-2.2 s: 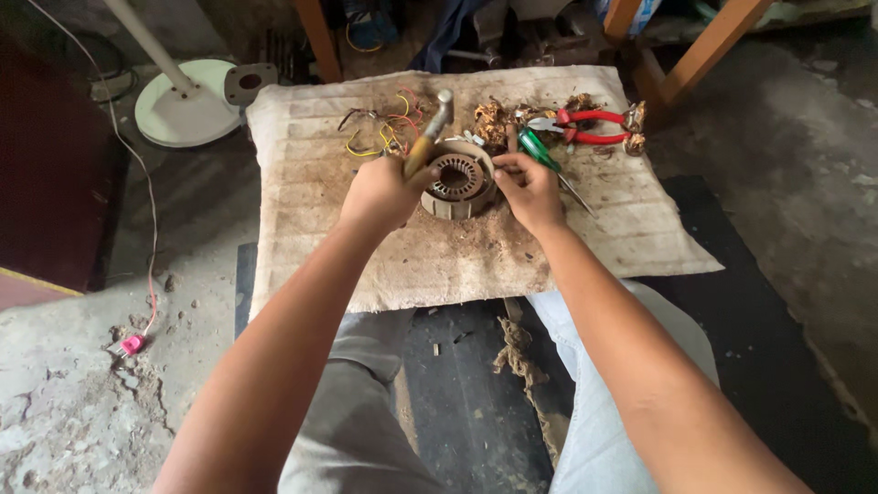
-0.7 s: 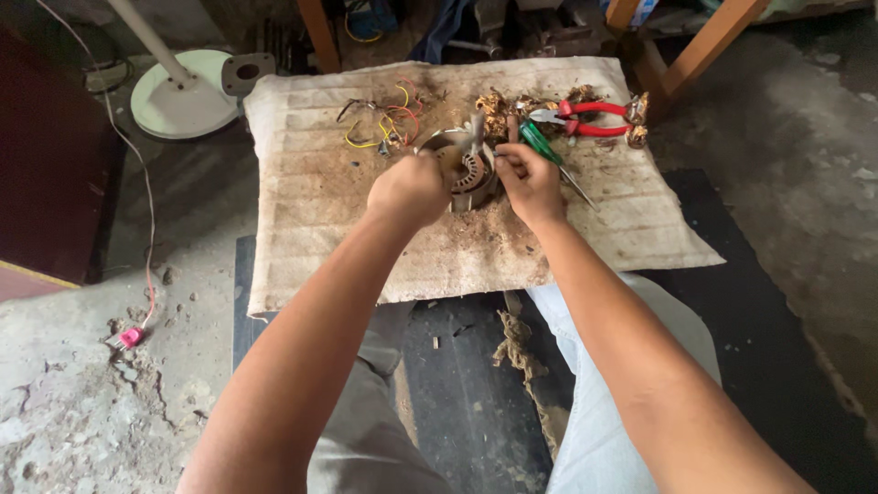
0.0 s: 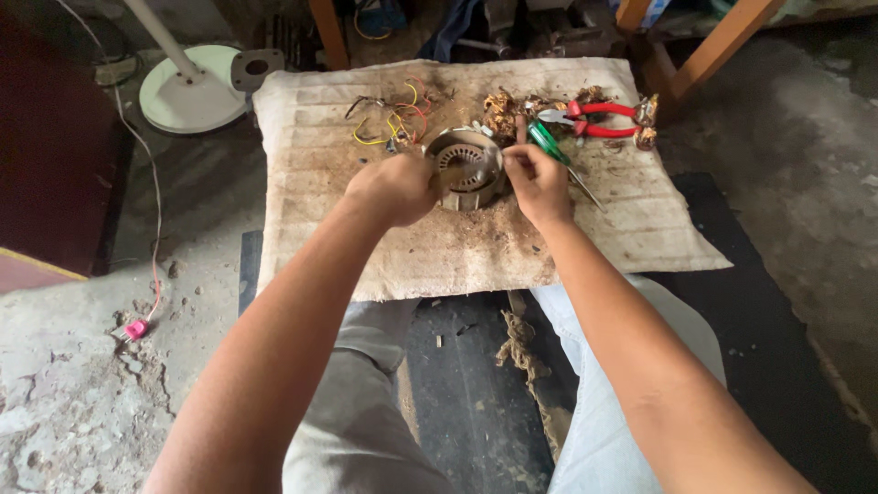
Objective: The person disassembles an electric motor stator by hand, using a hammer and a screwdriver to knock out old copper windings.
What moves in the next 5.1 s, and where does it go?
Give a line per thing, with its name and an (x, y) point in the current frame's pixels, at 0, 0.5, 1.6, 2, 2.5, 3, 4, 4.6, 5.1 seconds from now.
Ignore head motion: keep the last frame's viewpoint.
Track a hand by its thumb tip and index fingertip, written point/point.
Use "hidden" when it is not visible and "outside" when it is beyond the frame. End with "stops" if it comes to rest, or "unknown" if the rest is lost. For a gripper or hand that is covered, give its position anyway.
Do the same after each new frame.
wooden-handled hammer: (457, 173) (422, 157) (462, 153) (460, 161) (441, 156) (422, 162) (459, 160) (458, 159) (458, 175)
left hand: (449, 187)/(435, 183) (409, 181)/(392, 192) (458, 176)/(440, 181) (455, 176)/(438, 178) (427, 174)/(418, 182) (419, 179)/(397, 183) (430, 195)/(423, 189) stops

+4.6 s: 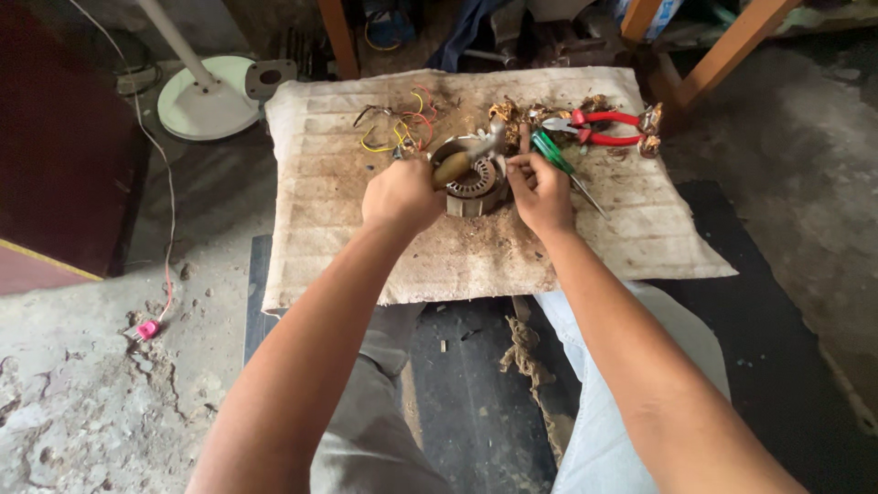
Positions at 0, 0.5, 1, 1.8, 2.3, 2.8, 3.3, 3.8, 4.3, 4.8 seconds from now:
wooden-handled hammer: (461, 162) (462, 178) (442, 163) (428, 161) (403, 176) (433, 175) (451, 188) (451, 176) (423, 188) (432, 164)
left hand: (435, 195)/(429, 191) (433, 197)/(432, 196) (439, 167)/(417, 185) (425, 168)/(396, 193) (397, 181)/(366, 206) (426, 188)/(396, 210) (452, 190)/(413, 217) (445, 183)/(409, 205) (424, 191)/(379, 216) (429, 172)/(395, 199)

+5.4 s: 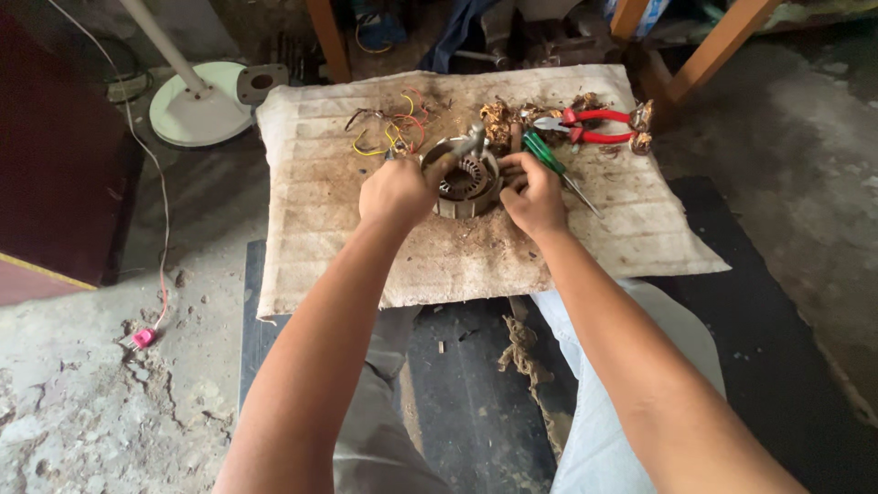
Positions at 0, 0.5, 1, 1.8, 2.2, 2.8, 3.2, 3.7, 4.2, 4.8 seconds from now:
wooden-handled hammer: (447, 161) (449, 154) (441, 150) (423, 159) (409, 156) (443, 158) (467, 169) (430, 165) (400, 197) (438, 172)
left hand: (450, 156)/(419, 190) (448, 162)/(418, 174) (441, 159)/(412, 159) (420, 164)/(396, 187) (407, 163)/(386, 185) (441, 168)/(415, 182) (465, 175)/(435, 198) (431, 181)/(403, 196) (402, 207)/(364, 229) (440, 166)/(413, 191)
right hand: (504, 187)/(500, 166) (506, 187)/(501, 165) (507, 187)/(501, 165) (507, 186)/(502, 166) (504, 185)/(503, 165) (520, 172)/(510, 164) (538, 160)/(537, 150) (520, 162)/(523, 158) (511, 166)/(514, 163) (512, 163)/(515, 162)

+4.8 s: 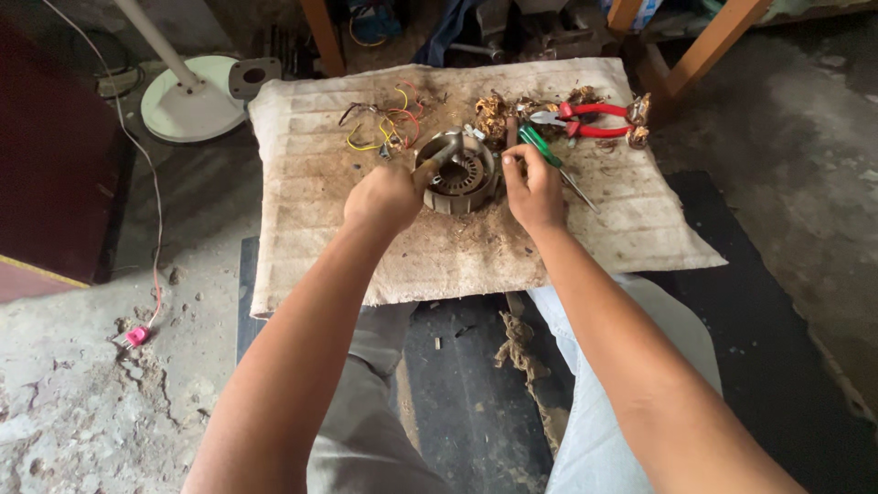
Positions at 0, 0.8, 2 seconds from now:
wooden-handled hammer: (431, 166) (523, 161) (500, 158)
left hand: (432, 160)/(405, 185) (517, 182)/(510, 185) (469, 210)/(415, 130)
right hand: (506, 157)/(508, 156) (522, 157)/(508, 168) (489, 187)/(506, 135)

